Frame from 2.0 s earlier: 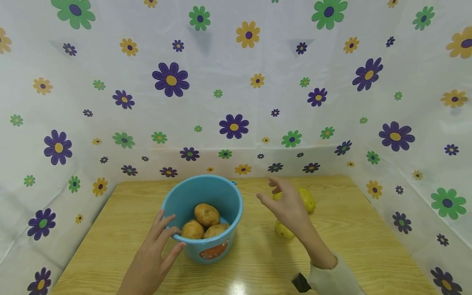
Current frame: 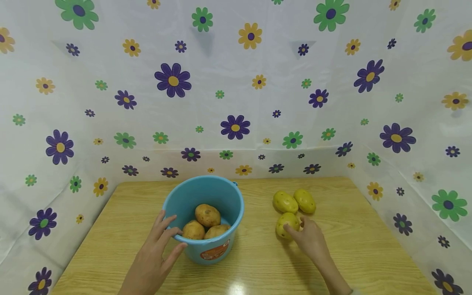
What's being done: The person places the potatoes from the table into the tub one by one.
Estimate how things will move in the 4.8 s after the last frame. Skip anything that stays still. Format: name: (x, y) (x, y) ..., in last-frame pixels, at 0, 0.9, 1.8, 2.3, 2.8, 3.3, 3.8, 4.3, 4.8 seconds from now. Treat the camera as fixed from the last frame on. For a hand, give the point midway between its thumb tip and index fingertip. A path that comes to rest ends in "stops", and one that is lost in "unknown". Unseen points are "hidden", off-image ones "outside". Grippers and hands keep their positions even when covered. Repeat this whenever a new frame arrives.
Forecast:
yellow-green potato: (287, 225) (285, 224) (284, 224) (285, 218) (282, 210) (276, 202) (267, 197) (259, 194) (246, 191)
right hand: (292, 220) (286, 222) (284, 223) (286, 218) (282, 210) (275, 200) (267, 196) (258, 191) (246, 190)

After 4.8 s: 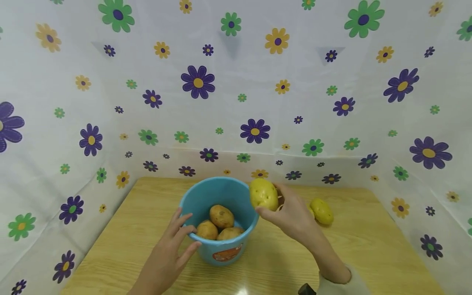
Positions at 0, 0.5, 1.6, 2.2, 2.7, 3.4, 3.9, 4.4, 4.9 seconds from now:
yellow-green potato: (263, 196) (253, 197) (238, 206) (237, 226) stops
right hand: (263, 195) (253, 195) (241, 195) (253, 191) (266, 187) (290, 195) (296, 198) (299, 201) (300, 204)

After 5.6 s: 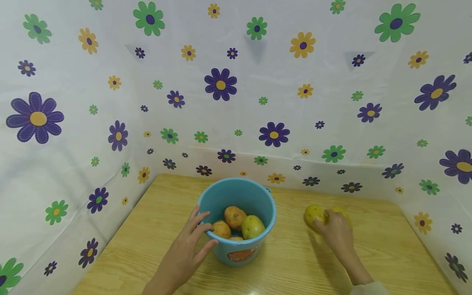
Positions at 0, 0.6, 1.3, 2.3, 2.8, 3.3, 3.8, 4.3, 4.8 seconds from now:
yellow-green potato: (315, 216) (315, 216) (315, 215) (315, 215) (315, 216) (319, 212) (316, 207) (308, 203) (299, 196)
right hand: (319, 215) (318, 218) (318, 219) (320, 222) (319, 222) (321, 217) (317, 212) (310, 206) (302, 199)

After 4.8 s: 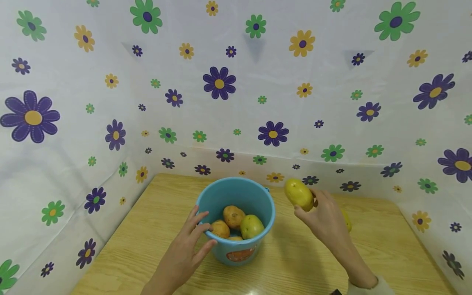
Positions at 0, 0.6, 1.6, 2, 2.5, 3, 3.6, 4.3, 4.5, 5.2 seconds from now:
yellow-green potato: (299, 195) (279, 190) (245, 201) (239, 215) (229, 227) stops
right hand: (301, 198) (282, 193) (250, 204) (243, 210) (241, 208) (245, 205) (269, 197) (308, 197) (318, 199) (339, 203)

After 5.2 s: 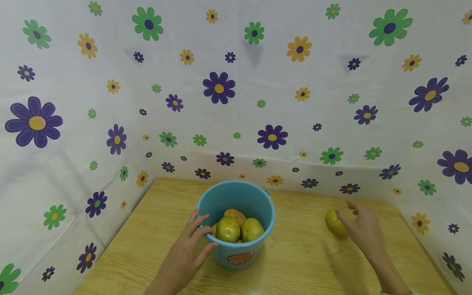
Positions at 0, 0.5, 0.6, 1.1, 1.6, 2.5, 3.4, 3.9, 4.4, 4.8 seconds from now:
yellow-green potato: (337, 222) (337, 222) (337, 222) (337, 222) (337, 220) (337, 219) (337, 219) (337, 215) (329, 208) (322, 203)
right hand: (339, 205) (345, 208) (345, 209) (344, 212) (341, 216) (337, 221) (336, 223) (336, 220) (326, 212) (318, 204)

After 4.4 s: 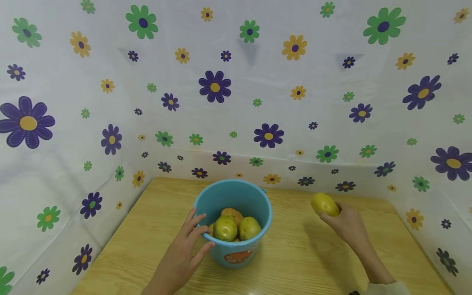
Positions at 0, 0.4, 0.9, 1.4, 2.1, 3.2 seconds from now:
yellow-green potato: (324, 206) (315, 200) (303, 195) (285, 191) (256, 194) (241, 210)
right hand: (322, 210) (314, 202) (303, 195) (286, 192) (259, 194) (246, 195)

